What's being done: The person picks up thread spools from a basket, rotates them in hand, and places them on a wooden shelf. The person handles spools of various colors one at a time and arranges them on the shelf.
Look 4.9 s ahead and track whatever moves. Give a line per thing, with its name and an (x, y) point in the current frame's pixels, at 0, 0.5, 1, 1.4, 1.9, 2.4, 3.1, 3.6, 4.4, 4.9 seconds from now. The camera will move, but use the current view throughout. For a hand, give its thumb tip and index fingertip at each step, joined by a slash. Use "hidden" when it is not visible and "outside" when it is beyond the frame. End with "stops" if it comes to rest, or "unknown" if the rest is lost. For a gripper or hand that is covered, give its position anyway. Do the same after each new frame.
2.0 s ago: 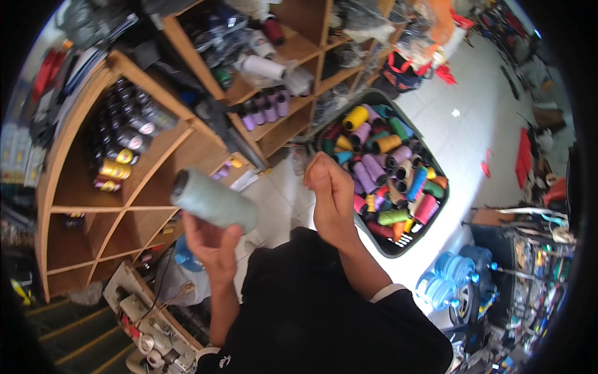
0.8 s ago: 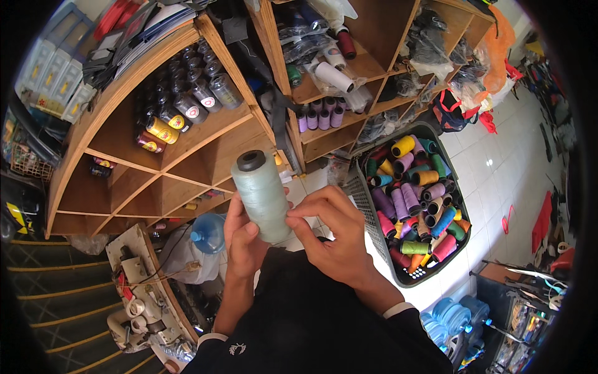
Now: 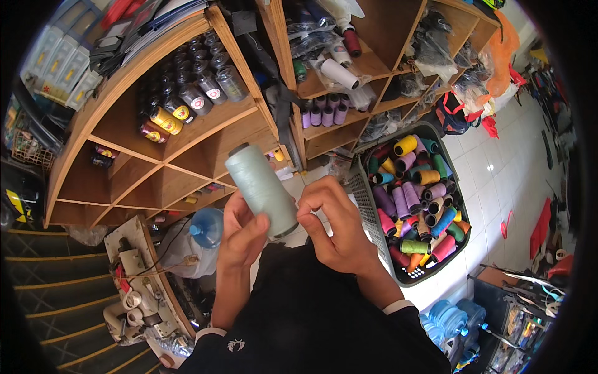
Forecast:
pale green thread spool: (262, 191) (246, 197) (247, 199) (231, 195) (242, 210) (250, 211) (259, 208) (260, 203) (268, 174) (269, 172)
left hand: (260, 216)/(264, 173) (256, 215)/(243, 179) (252, 221)/(235, 173) (234, 219)/(216, 173) (264, 235)/(218, 187) (274, 245)/(228, 188) (273, 238)/(241, 186) (257, 232)/(240, 181) (263, 189)/(261, 164) (266, 185)/(258, 160)
right hand: (298, 219)/(301, 210) (280, 229)/(286, 200) (287, 216)/(297, 208) (279, 224)/(297, 200) (294, 212)/(300, 205) (287, 225)/(289, 225) (293, 226)/(296, 233) (285, 231)/(283, 180) (283, 224)/(303, 197) (284, 219)/(296, 198)

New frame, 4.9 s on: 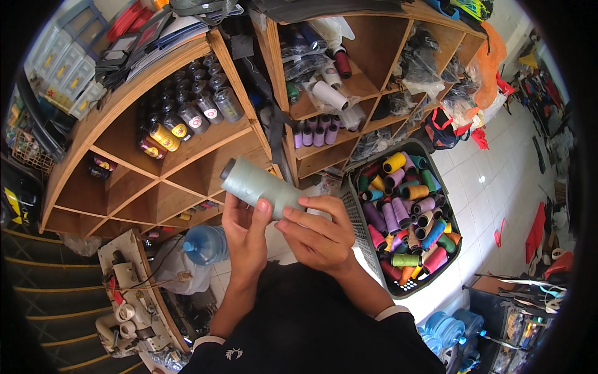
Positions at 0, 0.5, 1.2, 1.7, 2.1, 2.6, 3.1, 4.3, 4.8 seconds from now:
pale green thread spool: (263, 189) (275, 190) (253, 190) (256, 187) (267, 193) (265, 198) (272, 191) (236, 208) (242, 197)
left hand: (260, 200)/(252, 178) (271, 212)/(272, 179) (241, 214)/(258, 177) (253, 206)/(245, 177) (241, 203)/(251, 176) (249, 211)/(255, 187) (245, 202)/(246, 175) (213, 229)/(242, 181) (232, 212)/(239, 180)
right hand: (277, 233)/(288, 213) (307, 203)/(299, 187) (286, 232)/(297, 200) (276, 230)/(292, 191) (293, 220)/(291, 189) (297, 224)/(292, 198) (283, 227)/(296, 189) (279, 245)/(282, 225) (261, 241)/(272, 203)

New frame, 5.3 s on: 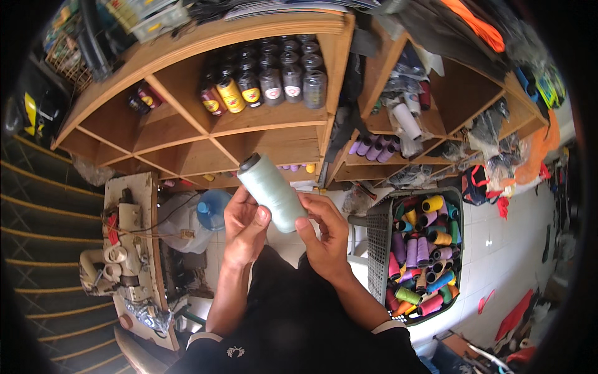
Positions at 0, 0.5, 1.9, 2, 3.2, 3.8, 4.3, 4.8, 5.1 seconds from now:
pale green thread spool: (272, 193) (201, 180) (178, 77) (178, 77) (180, 83) (181, 84) (180, 88) (180, 88) hidden
left hand: (267, 211)/(266, 175) (208, 195)/(193, 179) (174, 88)/(172, 87) (174, 88)/(171, 87) (159, 96)/(140, 104) (165, 101)/(149, 105) (165, 101)/(157, 102) (187, 192)/(206, 178) (254, 229)/(262, 210)
right hand: (295, 222)/(299, 200) (217, 215)/(220, 177) (184, 89)/(190, 77) (183, 89)/(189, 77) (183, 94)/(190, 75) (185, 92)/(189, 78) (179, 98)/(186, 83) (221, 176)/(216, 175) (271, 203)/(255, 204)

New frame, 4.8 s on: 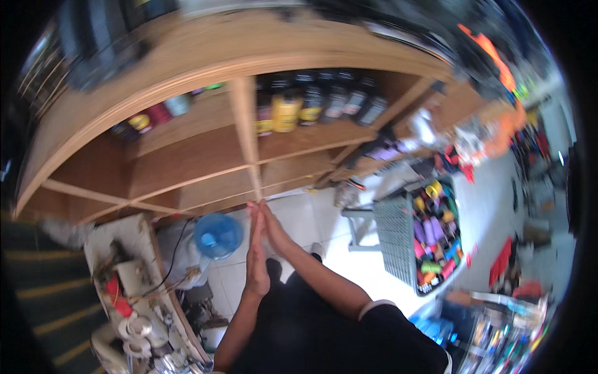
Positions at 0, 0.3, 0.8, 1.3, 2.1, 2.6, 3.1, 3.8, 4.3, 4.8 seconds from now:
purple thread spool: hidden hidden (432, 195) (432, 195) (432, 195) (425, 191) (448, 211) (460, 213) (450, 211) (451, 211)
yellow thread spool: (434, 191) (434, 191) (434, 191) (434, 184) (446, 185) (434, 188) stops
left hand: (245, 242)/(251, 216) (308, 253)/(305, 231) (245, 285)/(242, 286) (291, 266)/(287, 267) (264, 297)/(263, 299) (270, 288)/(268, 289) (386, 231)/(379, 225) (444, 229)/(437, 208) stops
right hand: (260, 208)/(243, 206) (313, 221)/(292, 226) (392, 234)/(393, 233) (414, 188)/(421, 182) (440, 191)/(447, 189) (411, 197)/(416, 188) (441, 225)/(444, 219) (455, 216)/(458, 203) (460, 217)/(460, 213) (450, 223)/(452, 219)

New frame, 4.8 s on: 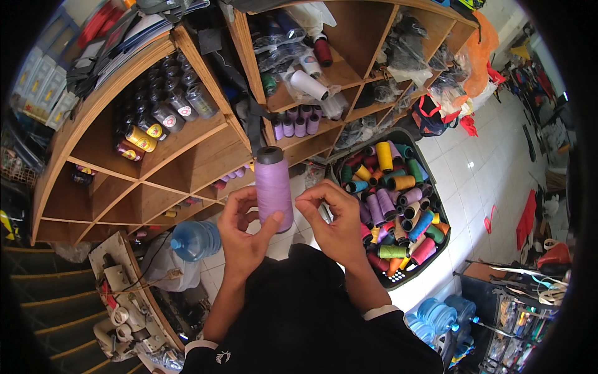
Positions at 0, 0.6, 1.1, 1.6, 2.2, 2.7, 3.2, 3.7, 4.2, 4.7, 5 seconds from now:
purple thread spool: (274, 190) (270, 188) (270, 185) (275, 190) (282, 189) (254, 184) (254, 187) (255, 187) (242, 186) (221, 197) (185, 213)
left hand: (281, 213)/(261, 190) (277, 210)/(257, 188) (277, 205)/(257, 186) (269, 209)/(266, 186) (267, 211)/(269, 183) (263, 214)/(245, 187) (255, 216)/(242, 184) (234, 207)/(254, 176) (229, 209)/(240, 176) (212, 217)/(223, 187) (178, 227)/(198, 200)
right hand: (297, 207)/(301, 200) (300, 205)/(305, 204) (306, 206)/(309, 206) (295, 203)/(302, 200) (285, 198)/(301, 164) (286, 205)/(288, 194) (302, 201)/(306, 196) (271, 208)/(274, 185) (269, 206)/(268, 198) (235, 216)/(244, 189) (212, 215)/(213, 200)

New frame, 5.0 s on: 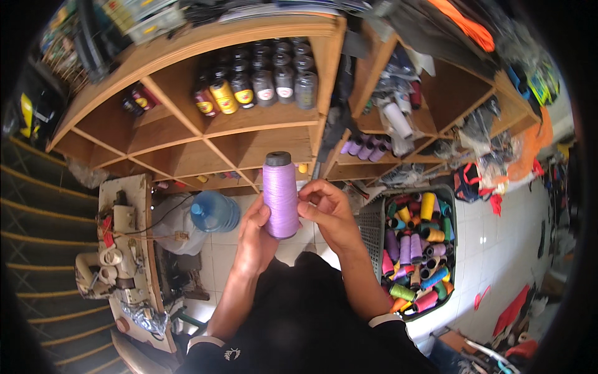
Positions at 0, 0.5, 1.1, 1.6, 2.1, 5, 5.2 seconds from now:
purple thread spool: (280, 195) (184, 191) (166, 141) (185, 85) (186, 78) hidden hidden
left hand: (264, 206)/(284, 186) (176, 203)/(189, 183) (162, 154)/(156, 143) (178, 94)/(175, 91) (180, 87)/(179, 87) unknown
right hand: (300, 207)/(302, 192) (204, 204)/(212, 185) (170, 159)/(175, 138) (184, 95)/(191, 86) (195, 75)/(192, 75) (418, 261)/(424, 259) (414, 258)/(424, 260)

